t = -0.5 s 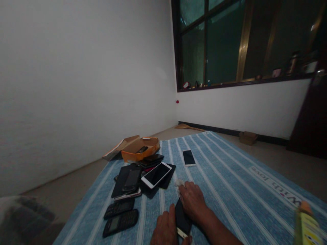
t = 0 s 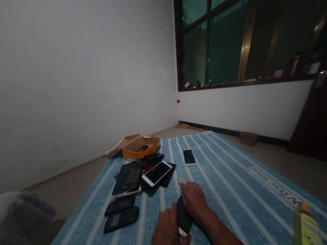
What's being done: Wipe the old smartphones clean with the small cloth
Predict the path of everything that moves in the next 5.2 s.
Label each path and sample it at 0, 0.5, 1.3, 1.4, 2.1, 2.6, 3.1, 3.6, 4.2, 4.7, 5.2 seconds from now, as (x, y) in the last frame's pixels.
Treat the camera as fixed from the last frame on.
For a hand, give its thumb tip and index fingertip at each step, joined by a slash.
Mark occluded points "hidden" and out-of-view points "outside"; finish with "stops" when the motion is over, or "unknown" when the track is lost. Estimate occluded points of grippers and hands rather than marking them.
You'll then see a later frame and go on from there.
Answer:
small white cloth: (182, 183) (188, 184) (183, 184) (183, 184) (180, 184) (176, 194) (178, 197) (183, 196) (183, 197) stops
right hand: (186, 192)/(182, 190) (190, 193)/(187, 192) (187, 196)/(182, 191) (188, 197)/(182, 192) (184, 197)/(178, 187) (180, 205)/(173, 198) (183, 207)/(176, 200) (187, 206)/(180, 195) (187, 209)/(181, 198) (185, 212)/(180, 201) (186, 212)/(180, 200)

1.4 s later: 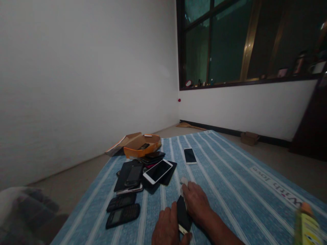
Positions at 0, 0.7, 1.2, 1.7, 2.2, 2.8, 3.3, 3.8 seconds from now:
small white cloth: (184, 182) (181, 182) (176, 192) (179, 195) (183, 194) (183, 195) stops
right hand: (188, 195)/(183, 190) (185, 195)/(179, 185) (180, 203)/(174, 195) (183, 204)/(176, 198) (187, 204)/(181, 193) (187, 206)/(181, 196) (185, 210)/(180, 199) (186, 209)/(181, 198)

